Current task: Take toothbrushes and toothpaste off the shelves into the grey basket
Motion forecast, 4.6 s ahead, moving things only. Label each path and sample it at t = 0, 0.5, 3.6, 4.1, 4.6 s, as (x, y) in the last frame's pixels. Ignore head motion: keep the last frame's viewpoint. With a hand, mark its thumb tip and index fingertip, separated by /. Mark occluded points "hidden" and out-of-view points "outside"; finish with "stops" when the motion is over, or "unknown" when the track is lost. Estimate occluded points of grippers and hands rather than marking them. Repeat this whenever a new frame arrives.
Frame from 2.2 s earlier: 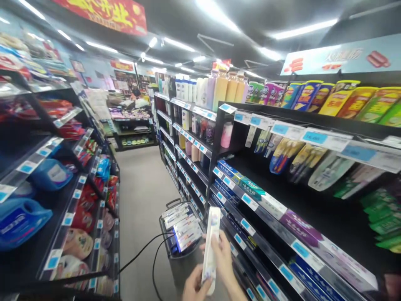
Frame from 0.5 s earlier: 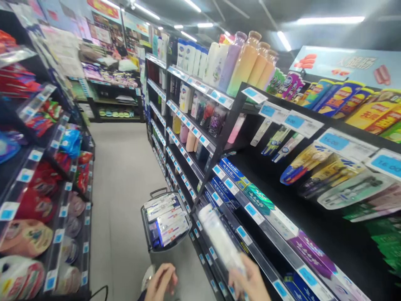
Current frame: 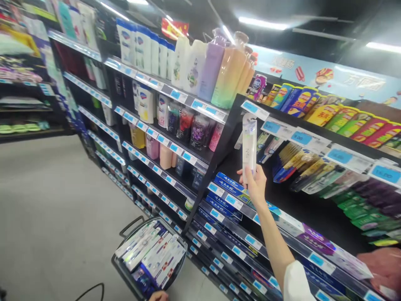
white toothbrush pack: (249, 149) (245, 138) stops
right hand: (246, 168)/(246, 170) (240, 144)/(240, 149) unknown

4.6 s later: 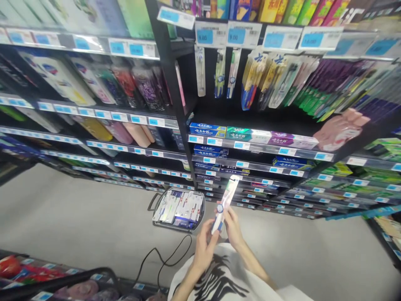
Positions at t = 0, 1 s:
pink, green and blue toothbrush pack: (224, 205) (236, 103)
left hand: (216, 230)/(214, 220) (210, 246)/(216, 246)
right hand: (224, 208)/(217, 203) (230, 106)/(240, 91)

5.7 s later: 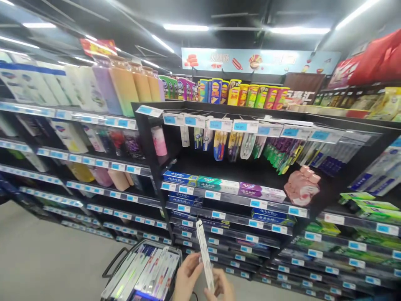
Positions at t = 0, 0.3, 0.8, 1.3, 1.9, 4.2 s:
pink, green and blue toothbrush pack: (205, 255) (204, 257) (205, 261) (201, 265) (209, 167) (203, 138)
left hand: (203, 262)/(202, 256) (202, 262)/(203, 256) (203, 270)/(204, 259) (199, 272)/(200, 263) outside/(185, 292) outside
right hand: (204, 292)/(207, 273) (210, 290)/(211, 271) (215, 284)/(207, 297) (207, 282)/(203, 287) (208, 185)/(208, 183) (194, 248)/(194, 246)

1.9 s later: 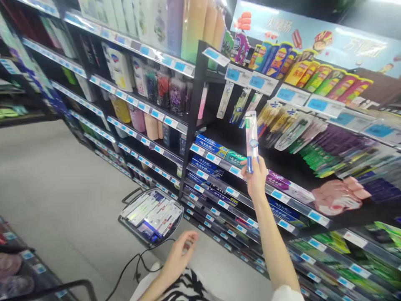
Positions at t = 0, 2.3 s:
pink, green and blue toothbrush pack: (252, 142) (247, 113)
left hand: (195, 242)/(198, 238) (178, 247)/(181, 250)
right hand: (254, 158)/(250, 156) (224, 207)/(221, 206)

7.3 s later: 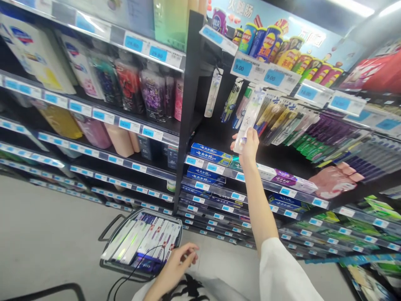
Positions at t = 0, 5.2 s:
left hand: (196, 252)/(199, 252) (128, 261)/(122, 256)

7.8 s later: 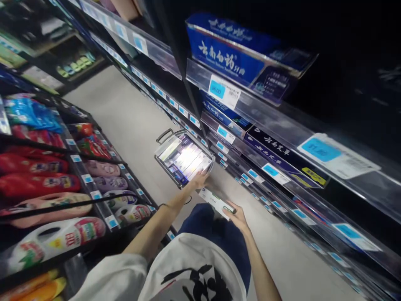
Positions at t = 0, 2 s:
white and green toothpaste box: (217, 203) (231, 183)
right hand: (224, 211)/(226, 201) (247, 193)/(244, 186)

